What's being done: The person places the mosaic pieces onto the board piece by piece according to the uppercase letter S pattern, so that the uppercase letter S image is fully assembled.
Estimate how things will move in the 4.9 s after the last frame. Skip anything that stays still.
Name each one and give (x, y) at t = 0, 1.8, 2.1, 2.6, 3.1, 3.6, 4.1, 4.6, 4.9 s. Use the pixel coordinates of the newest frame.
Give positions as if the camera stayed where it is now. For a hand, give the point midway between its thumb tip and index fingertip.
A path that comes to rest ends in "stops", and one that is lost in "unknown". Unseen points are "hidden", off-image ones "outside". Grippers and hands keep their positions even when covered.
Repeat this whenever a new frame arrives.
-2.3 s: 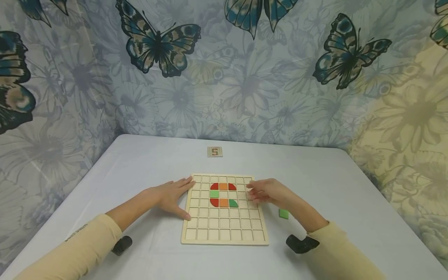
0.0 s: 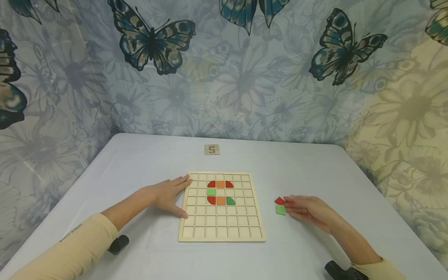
light green square tile: (281, 210) (278, 209) (278, 209) (277, 200) (270, 195) (258, 199) (245, 204) (238, 207) (235, 208)
right hand: (293, 200) (281, 208) (281, 208) (281, 202) (275, 196) (263, 199) (251, 205) (243, 207) (241, 207)

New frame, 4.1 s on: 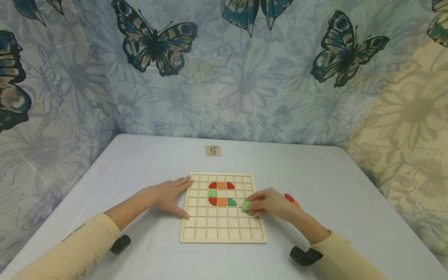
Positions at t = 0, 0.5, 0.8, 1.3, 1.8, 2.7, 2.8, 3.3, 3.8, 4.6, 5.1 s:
light green square tile: (246, 205) (239, 209) (237, 209) stops
right hand: (252, 206) (244, 208) (242, 208) (241, 208) (242, 204) (279, 174) (283, 173) (296, 174) (299, 182) (291, 196) (289, 197)

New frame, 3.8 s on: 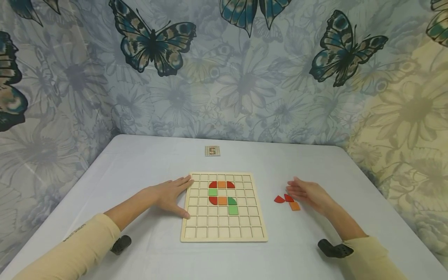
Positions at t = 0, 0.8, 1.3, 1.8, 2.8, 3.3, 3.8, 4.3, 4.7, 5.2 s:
red quarter-circle tile: (288, 198) (287, 198) (286, 198) (287, 196) (276, 196) (266, 202) (257, 209) (250, 214) (243, 217) (238, 219)
right hand: (298, 182) (290, 196) (288, 198) (288, 195) (283, 192) (273, 199) (263, 205) (256, 210) (250, 213) (243, 216)

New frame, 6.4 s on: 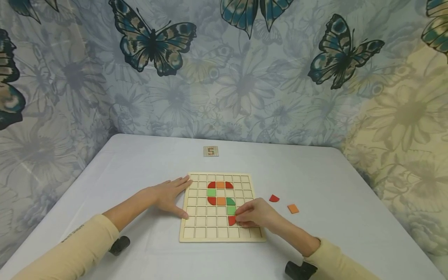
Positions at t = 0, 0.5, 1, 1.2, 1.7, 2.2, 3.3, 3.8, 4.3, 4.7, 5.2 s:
orange square tile: (293, 208) (293, 208) (293, 208) (293, 208) (293, 208) (293, 208) (294, 209) (295, 208) (291, 203) (282, 198) (267, 198)
right hand: (241, 219) (255, 198) (280, 180) (286, 179) (296, 182) (297, 188) (295, 208) (296, 208) (294, 202) (286, 196) (272, 194)

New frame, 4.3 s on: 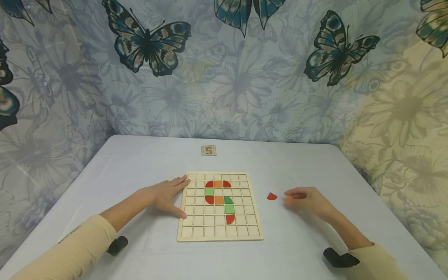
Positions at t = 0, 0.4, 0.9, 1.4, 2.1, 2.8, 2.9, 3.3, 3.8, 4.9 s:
orange square tile: (288, 201) (279, 195) (264, 196) (249, 197) (232, 202) (221, 212) (221, 213) (219, 217) stops
right hand: (292, 200) (283, 194) (269, 192) (254, 194) (235, 199) (226, 210) (225, 211) (223, 215) stops

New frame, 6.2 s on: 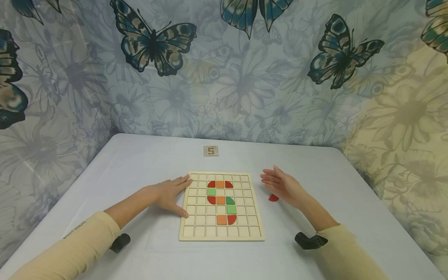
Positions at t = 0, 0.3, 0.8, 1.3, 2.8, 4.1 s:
red quarter-circle tile: (274, 198) (274, 198) (274, 198) (272, 200) (261, 193) (221, 202)
right hand: (275, 169) (279, 175) (279, 186) (278, 197) (263, 191) (224, 200)

